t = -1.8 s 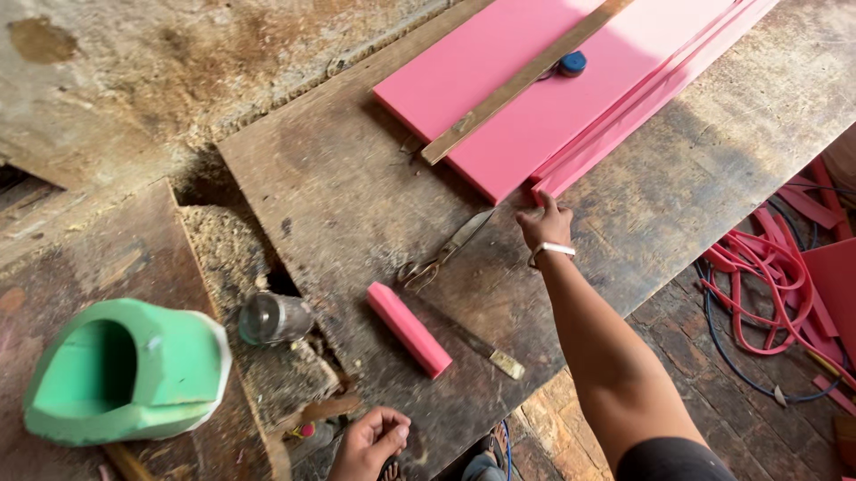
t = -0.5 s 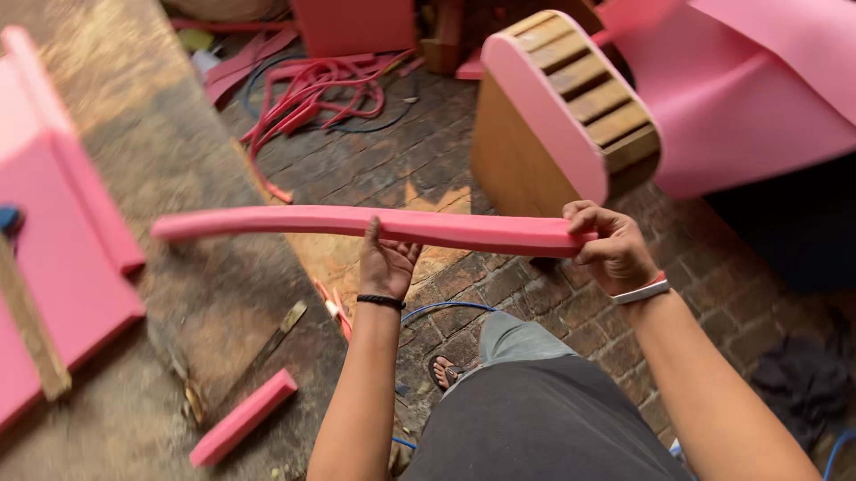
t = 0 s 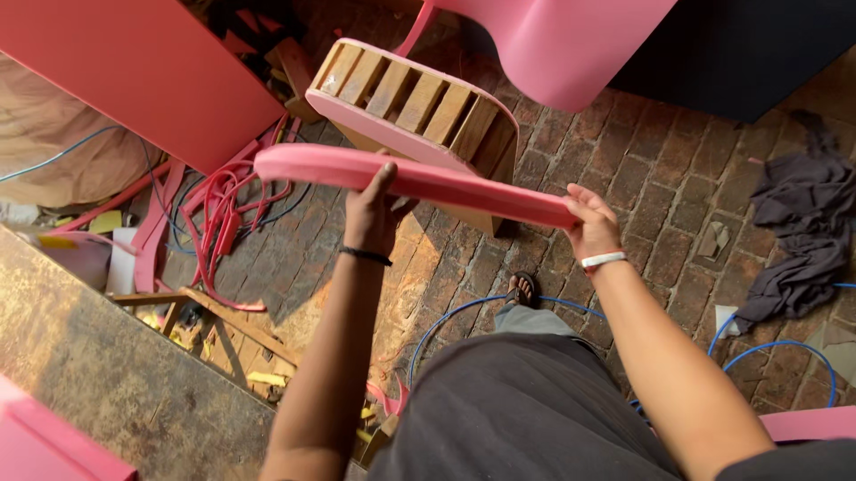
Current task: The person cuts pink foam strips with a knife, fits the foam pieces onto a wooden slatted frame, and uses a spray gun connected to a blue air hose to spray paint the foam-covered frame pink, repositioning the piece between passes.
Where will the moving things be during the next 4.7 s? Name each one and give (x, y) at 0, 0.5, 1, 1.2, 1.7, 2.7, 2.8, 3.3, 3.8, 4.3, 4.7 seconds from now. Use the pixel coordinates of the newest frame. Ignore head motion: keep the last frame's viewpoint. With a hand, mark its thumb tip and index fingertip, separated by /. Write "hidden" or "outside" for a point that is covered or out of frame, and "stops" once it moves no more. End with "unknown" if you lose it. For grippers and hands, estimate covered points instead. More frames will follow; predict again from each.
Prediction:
long pink foam strip: (417, 180) (328, 103) (381, 98) (372, 95) (371, 90) (316, 59) (310, 52) (329, 67) (346, 87) (336, 91) (363, 113)
left hand: (386, 166)/(388, 151) (424, 119)/(412, 104) (449, 127)/(441, 110) (451, 128)/(443, 111) (450, 129)/(441, 115) (345, 63)/(340, 56) (344, 60)/(335, 52) (334, 57)/(325, 51) (344, 73)/(338, 70) (323, 71)/(318, 72) (316, 79)/(312, 81)
right hand: (569, 189)/(565, 176) (523, 171)/(521, 166) (514, 186)/(518, 177) (512, 190)/(515, 181) (509, 191)/(510, 182) (503, 176)/(508, 169) (502, 176)/(508, 167) (502, 177)/(510, 162) (491, 173)/(500, 158) (461, 165)/(472, 148) (434, 160)/(451, 144)

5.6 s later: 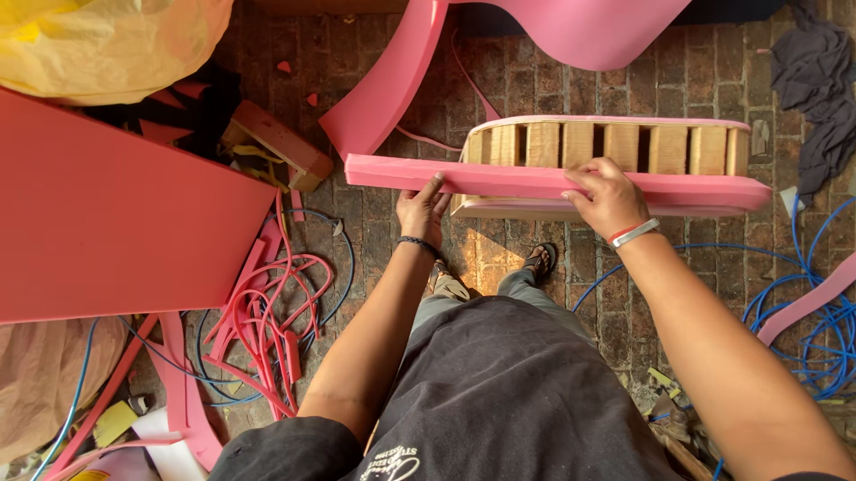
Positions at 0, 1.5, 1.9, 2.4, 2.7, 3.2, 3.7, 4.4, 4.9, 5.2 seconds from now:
long pink foam strip: (551, 184) (580, 179) (613, 183) (604, 182) (603, 182) (597, 179) (596, 183) (619, 202) (601, 205) (589, 205)
left hand: (437, 175)/(426, 173) (475, 188)/(474, 170) (481, 191)/(477, 177) (460, 193)/(463, 180) (467, 201)/(469, 177) (454, 191)/(459, 170) (478, 225)/(487, 194) (486, 173)/(452, 161) (558, 169)/(539, 123) (540, 166)/(513, 124)
right hand: (567, 195)/(567, 174) (498, 193)/(492, 171) (503, 198)/(494, 178) (499, 194)/(486, 175) (506, 191)/(486, 180) (499, 196)/(473, 184) (486, 200)/(464, 185) (527, 162)/(544, 116) (636, 161)/(680, 123) (612, 159)/(654, 125)

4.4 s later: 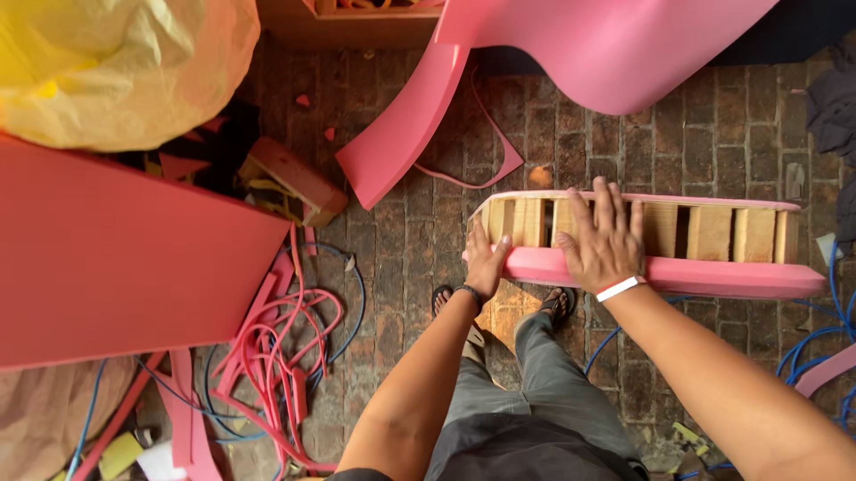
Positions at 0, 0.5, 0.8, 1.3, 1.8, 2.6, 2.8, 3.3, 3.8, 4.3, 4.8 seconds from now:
long pink foam strip: (658, 274) (689, 278) (697, 285) (758, 299) (741, 291) (722, 290) (728, 291) (723, 289) (726, 287) (704, 281) (829, 343)
left hand: (512, 231)/(474, 213) (590, 235)/(570, 186) (570, 231)/(541, 185) (712, 316)/(735, 251) (694, 313)/(722, 261) (681, 311)/(713, 262) (681, 310)/(714, 263) (677, 313)/(708, 263) (693, 309)/(713, 264) (688, 311)/(711, 273) (689, 304)/(725, 276)
right hand: (557, 229)/(575, 181) (676, 230)/(725, 192) (649, 227)/(695, 190) (783, 233)/(769, 209) (770, 259)/(693, 253) (709, 262)/(696, 264) (717, 260)/(704, 264) (730, 265)/(682, 282) (718, 268)/(699, 279) (690, 299)/(684, 282) (712, 408)/(723, 400)

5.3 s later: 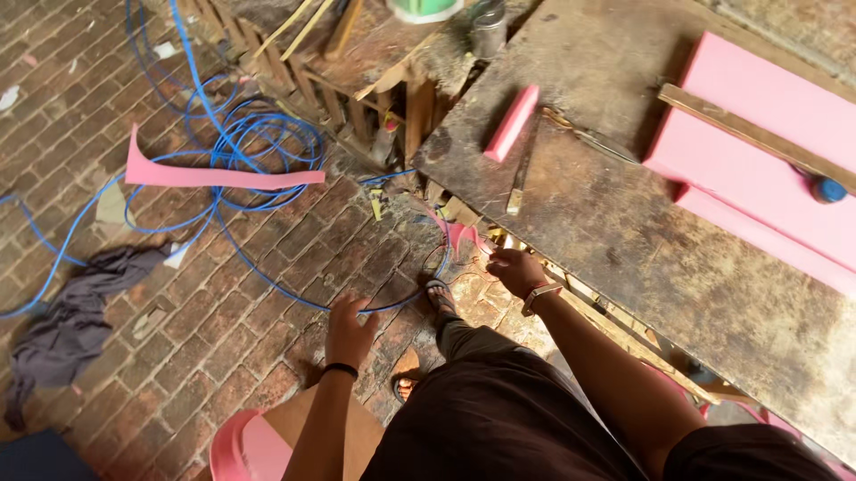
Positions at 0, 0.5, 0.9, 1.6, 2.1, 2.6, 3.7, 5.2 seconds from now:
long pink foam strip: (227, 444) (227, 444) (227, 444) outside outside outside outside outside
long flat knife: (524, 166) (514, 148) (478, 199) outside outside outside outside outside
left hand: (374, 314)/(364, 300) (414, 306)/(403, 298) (447, 346)/(433, 342) outside outside outside outside outside
right hand: (485, 262)/(488, 252) (486, 202)/(509, 200) (456, 256)/(455, 258) outside outside (443, 477)/outside (437, 462)/(414, 471) (444, 459)/(419, 467)

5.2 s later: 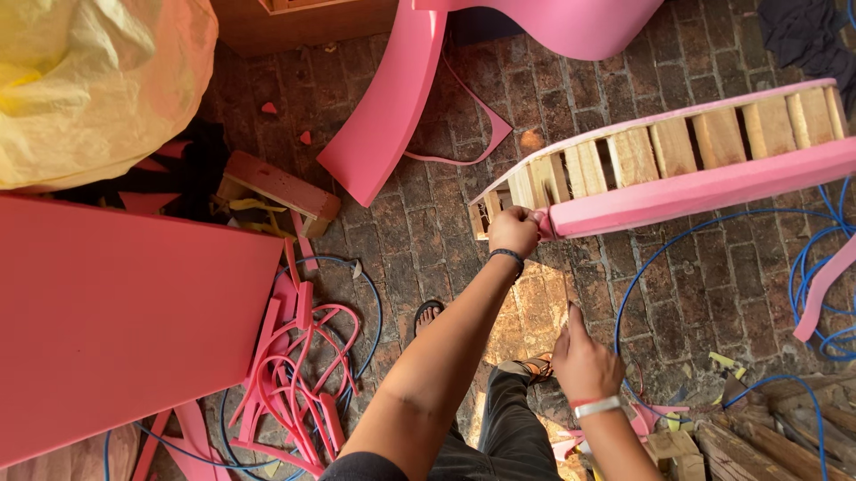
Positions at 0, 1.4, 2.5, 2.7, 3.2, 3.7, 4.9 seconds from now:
long flat knife: (555, 243) (589, 300) (832, 311) outside outside outside outside
left hand: (541, 209)/(538, 219) (456, 251)/(457, 235) (678, 222)/(678, 157) (730, 215)/(746, 153) (705, 241)/(688, 222) (749, 363)/(744, 350) outside
right hand: (563, 326)/(572, 297) (584, 371)/(597, 352) (748, 356)/(757, 348) (771, 371)/(778, 366) (789, 427)/(798, 431) outside outside

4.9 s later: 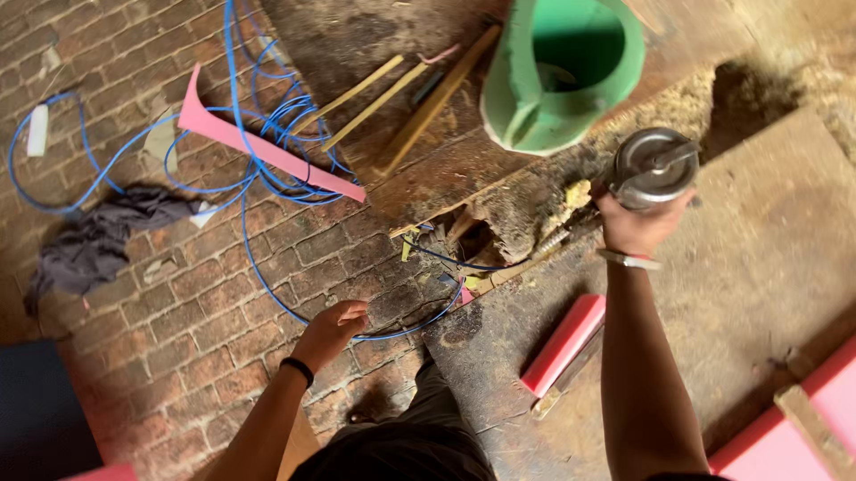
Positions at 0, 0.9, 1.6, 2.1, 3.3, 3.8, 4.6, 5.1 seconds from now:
metal spray gun: (647, 176) outside outside outside outside outside outside outside
blue air hose: (288, 150) (242, 156) (153, 362) (144, 357) (112, 364) (143, 351) (136, 365) (133, 358)
left hand: (367, 321)/(366, 306) (15, 442)/(32, 457) outside outside outside (99, 472)/(123, 473) (100, 468)/(124, 468) (98, 467)/(124, 466)
right hand: (591, 190)/(669, 163) outside outside outside outside outside outside outside

